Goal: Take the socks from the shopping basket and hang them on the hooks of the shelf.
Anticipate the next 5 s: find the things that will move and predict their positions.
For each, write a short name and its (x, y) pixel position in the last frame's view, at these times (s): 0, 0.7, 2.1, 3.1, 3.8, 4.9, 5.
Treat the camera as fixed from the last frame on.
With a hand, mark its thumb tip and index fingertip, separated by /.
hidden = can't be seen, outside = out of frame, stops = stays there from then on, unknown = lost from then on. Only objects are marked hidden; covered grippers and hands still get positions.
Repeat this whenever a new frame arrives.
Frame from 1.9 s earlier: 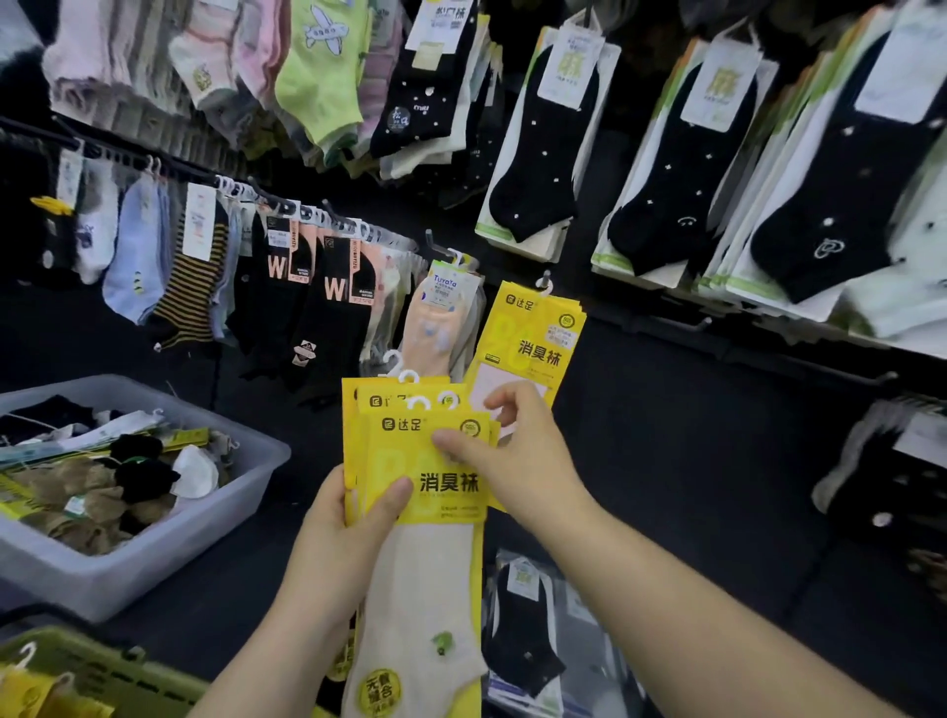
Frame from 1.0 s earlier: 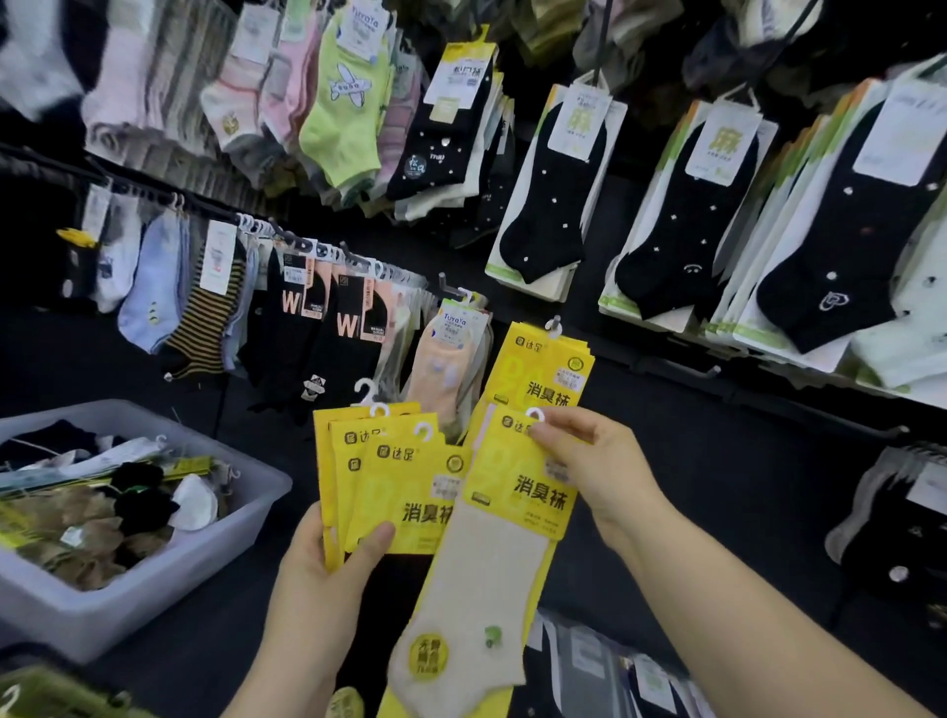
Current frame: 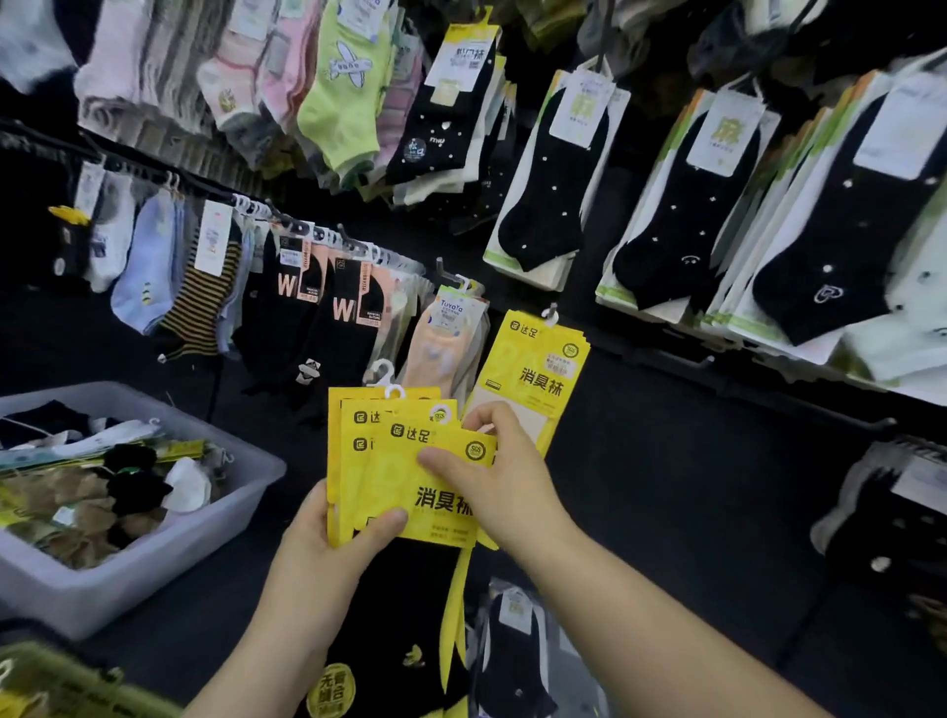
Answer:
black socks on yellow card: (407, 570) (500, 444) (483, 420) stops
black socks on yellow card: hidden (354, 559) (602, 630) (669, 448) (669, 448) hidden hidden
gray-blue socks on yellow card: hidden hidden (493, 607) (533, 615) (643, 478) (601, 483) hidden
pale pink socks on yellow card: (337, 452) (308, 446) (496, 480) (503, 502) (508, 572) (656, 480) (648, 484)
left hand: (407, 514)/(390, 476) (341, 499)/(343, 487) (503, 540)/(518, 519) (530, 541)/(533, 524) (475, 526)/(511, 522) (503, 559)/(524, 541) (506, 559)/(527, 540)
right hand: (416, 444)/(458, 430) (544, 320)/(549, 321) (631, 472)/(628, 472) (553, 494)/(582, 478) (684, 358)/(668, 365) (713, 385)/(708, 379) (693, 376)/(689, 373)

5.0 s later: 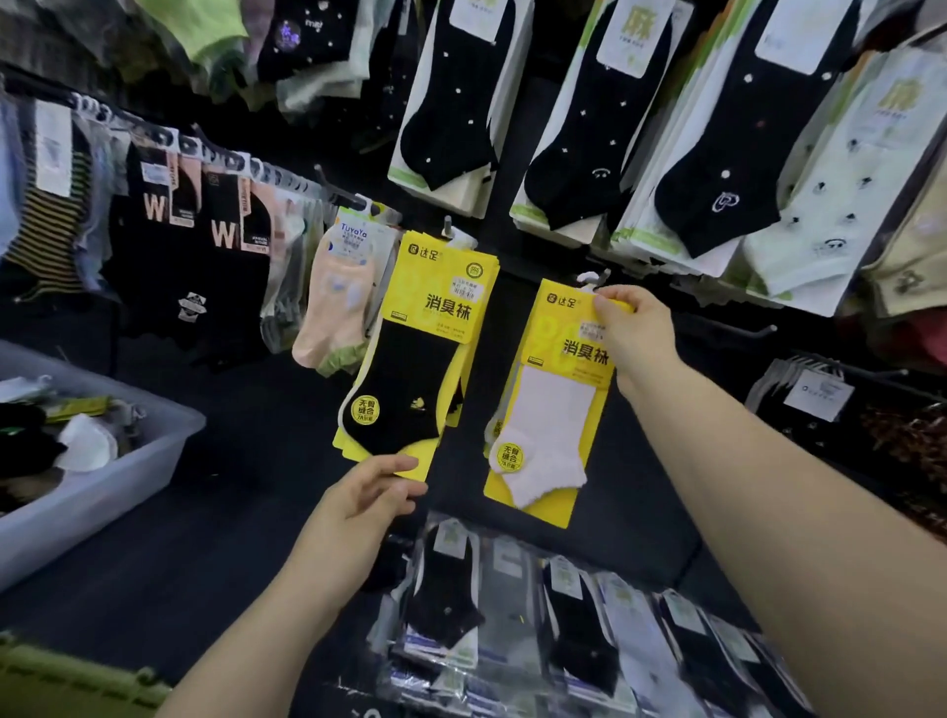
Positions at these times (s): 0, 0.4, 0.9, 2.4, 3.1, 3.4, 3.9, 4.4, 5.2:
pale pink socks on yellow card: (550, 403) (539, 373) (540, 336) (515, 428) stops
plain black socks on yellow card: hidden hidden hidden hidden hidden outside outside outside (582, 618)
lilac socks on yellow card: hidden hidden hidden outside outside outside outside outside (480, 608)
left hand: (402, 484)/(425, 464) (435, 485)/(455, 470) (511, 401)/(531, 383) outside outside outside outside/(193, 694) outside/(243, 669) (518, 511)/(475, 473)
right hand: (600, 294)/(594, 291) (564, 338)/(570, 317) (531, 336)/(538, 304) outside outside outside outside outside (575, 463)/(597, 434)

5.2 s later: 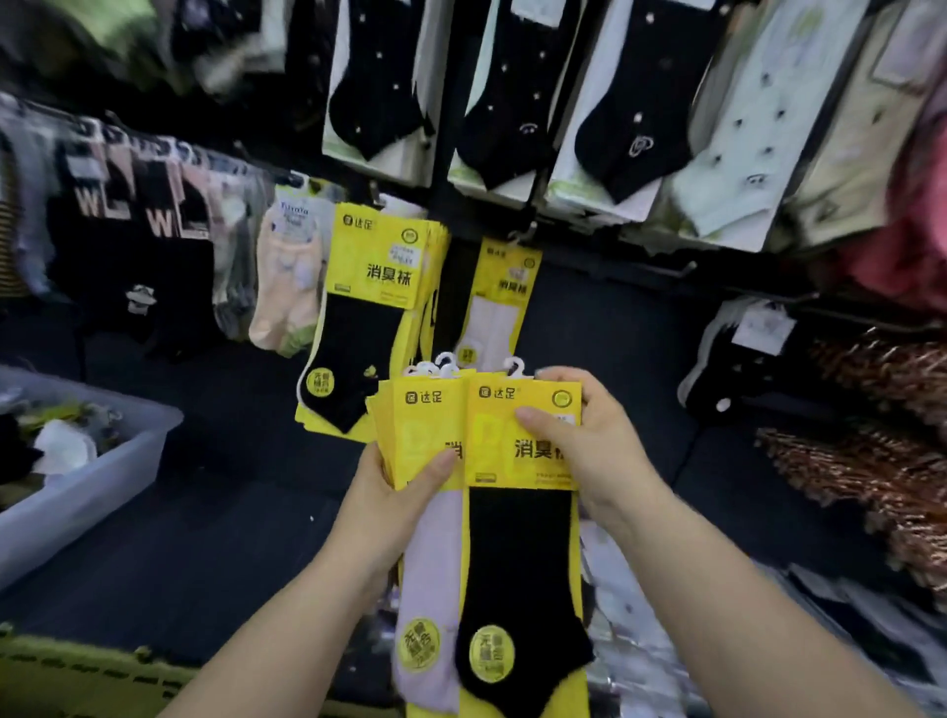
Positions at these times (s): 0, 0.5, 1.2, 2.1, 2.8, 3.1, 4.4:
plain black socks on yellow card: (522, 548) (505, 348) (487, 297) hidden hidden hidden hidden
lilac socks on yellow card: (426, 548) (382, 487) (424, 495) (499, 357) (495, 289) (495, 289) hidden
cream socks on yellow card: hidden hidden hidden (365, 476) (472, 465) (506, 410) (500, 308)
cream socks on yellow card: hidden hidden hidden hidden (374, 462) (353, 451) (394, 477)
left hand: (456, 457)/(425, 431) (390, 416)/(360, 396) (424, 412)/(395, 376) (360, 392)/(335, 370) (394, 389)/(372, 363) (363, 388)/(339, 363) (400, 396)/(386, 377)
right hand: (514, 412)/(532, 383) (528, 251)/(525, 243) (441, 368)/(471, 336) (533, 255)/(532, 259) (446, 347)/(447, 322) (542, 284)/(530, 283) (426, 355)/(430, 327)

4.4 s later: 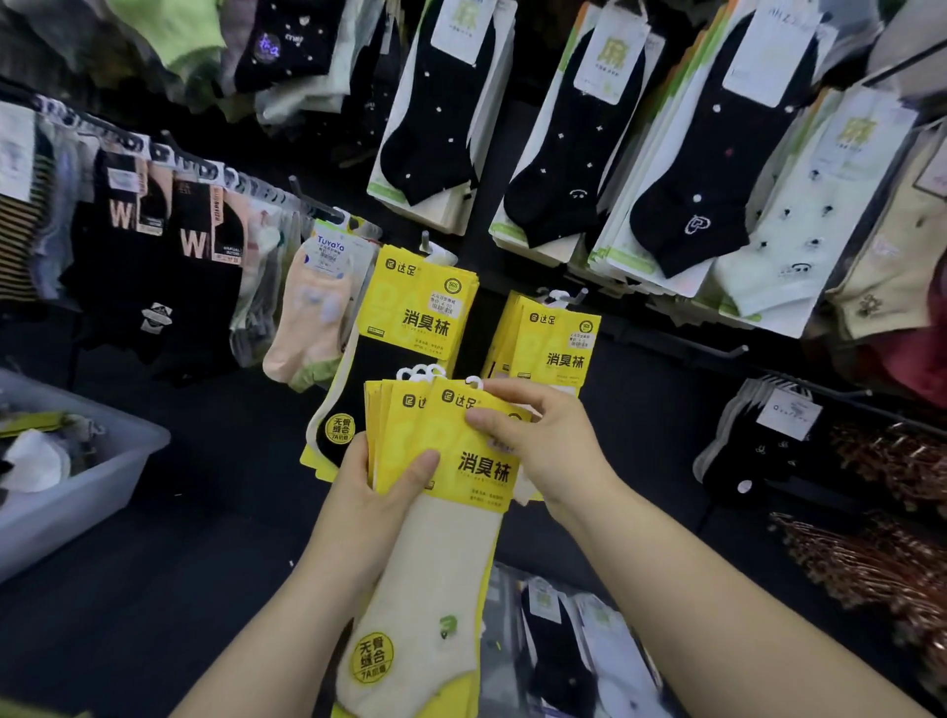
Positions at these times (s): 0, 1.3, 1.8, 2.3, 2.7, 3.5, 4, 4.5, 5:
cream socks on yellow card: (432, 555) (533, 411) (541, 353) (541, 353) (541, 353) hidden hidden hidden hidden
cream socks on yellow card: hidden (405, 536) (422, 544) (483, 527) (541, 399) (520, 379) (527, 365) stops
white butterfly socks on yellow card: hidden hidden hidden (390, 545) (388, 534) (419, 545) (451, 564) (440, 571) (536, 434)
left hand: (436, 456)/(416, 430) (406, 441)/(398, 424) (426, 446)/(411, 426) (404, 436)/(407, 426) (385, 431)/(383, 420) (412, 440)/(411, 432) (451, 454)/(436, 430) (436, 449)/(418, 425) (394, 428)/(395, 407)
right hand: (463, 411)/(470, 382) (571, 299)/(561, 288) (454, 409)/(492, 388) (525, 398)/(511, 377) (572, 294)/(565, 287) (534, 359)/(525, 331) (486, 437)/(501, 404) (456, 423)/(495, 409) (585, 323)/(588, 312)

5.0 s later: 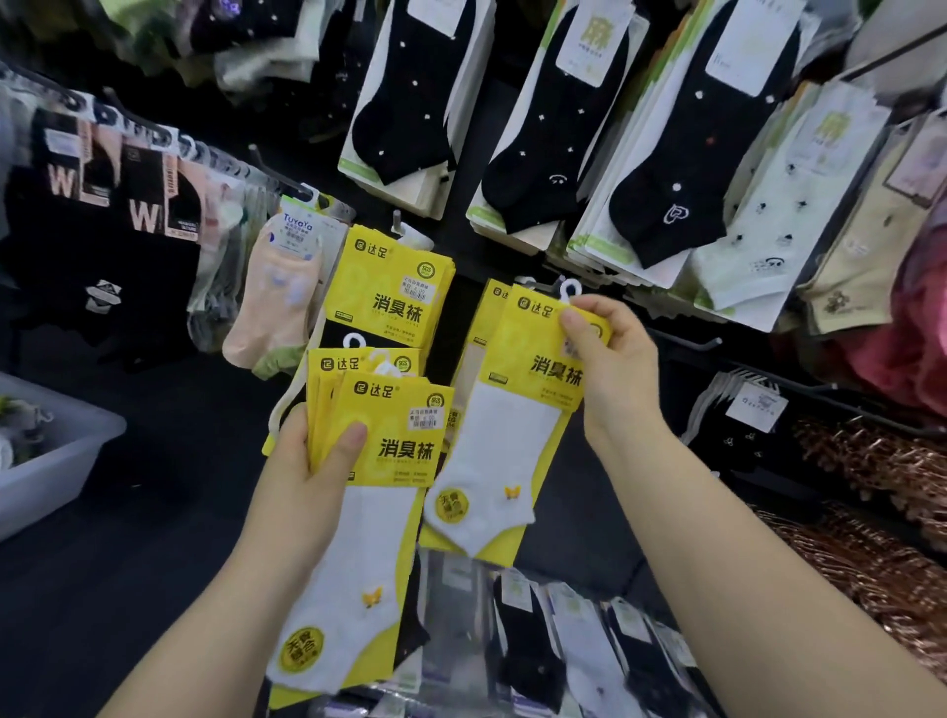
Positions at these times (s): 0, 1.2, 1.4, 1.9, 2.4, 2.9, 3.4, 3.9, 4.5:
white butterfly socks on yellow card: (506, 426) (496, 370) (496, 370) (496, 370) hidden hidden hidden hidden hidden
white butterfly socks on yellow card: (363, 533) (385, 550) (400, 552) (435, 508) (513, 408) (493, 372) (519, 331) stops
black socks on yellow card: hidden hidden hidden (344, 662) (365, 542) (377, 557) (450, 500) (506, 394) (558, 410)
pale green socks on yellow card: hidden hidden hidden hidden hidden hidden (355, 541) (370, 538) (375, 542)
left hand: (360, 418)/(362, 396) (377, 427)/(377, 411) (405, 435)/(396, 412) (384, 422)/(391, 408) (365, 428)/(370, 412) (371, 432)/(373, 413) (362, 424)/(379, 406) (361, 431)/(376, 420) (371, 435)/(386, 428)
right hand: (561, 312)/(564, 301) (472, 348)/(482, 353) (411, 408)/(443, 395) (510, 371)/(500, 363) (552, 285)/(550, 279) (500, 328)/(502, 332) (496, 369)/(498, 360) (549, 304)/(539, 294) (556, 282)/(551, 282)

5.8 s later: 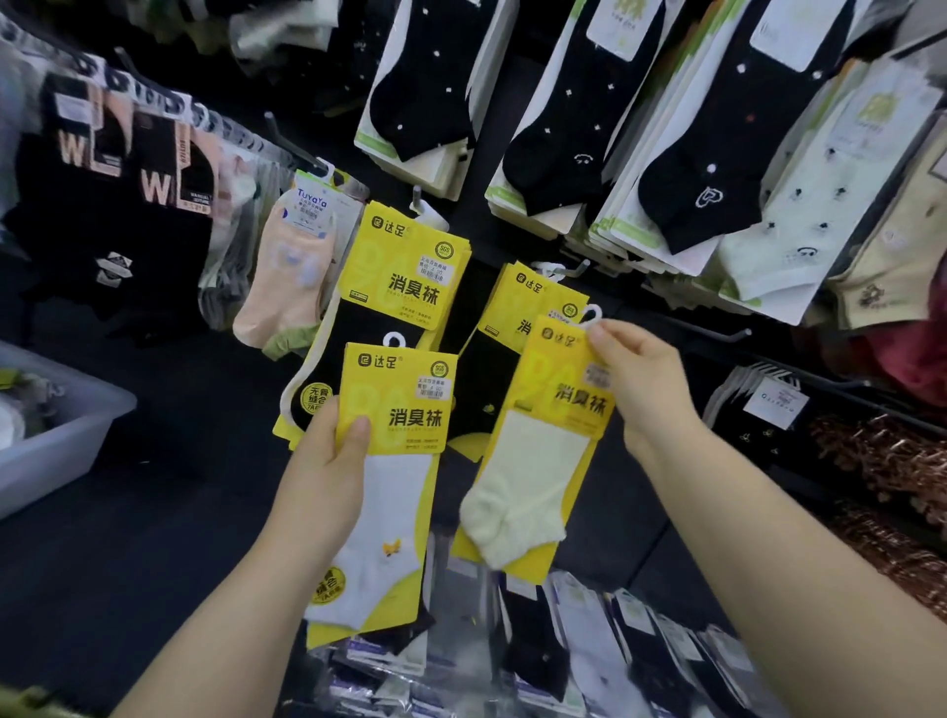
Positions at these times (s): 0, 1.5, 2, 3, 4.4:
pale green socks on yellow card: (536, 447) (477, 373) hidden hidden hidden
white butterfly socks on yellow card: (377, 496) (521, 406) (509, 373) (514, 427) (514, 427)
left hand: (361, 409)/(391, 398) (438, 463)/(447, 421) (437, 467)/(458, 451) outside outside
right hand: (588, 326)/(577, 322) (585, 283)/(583, 280) (553, 319)/(550, 296) outside outside

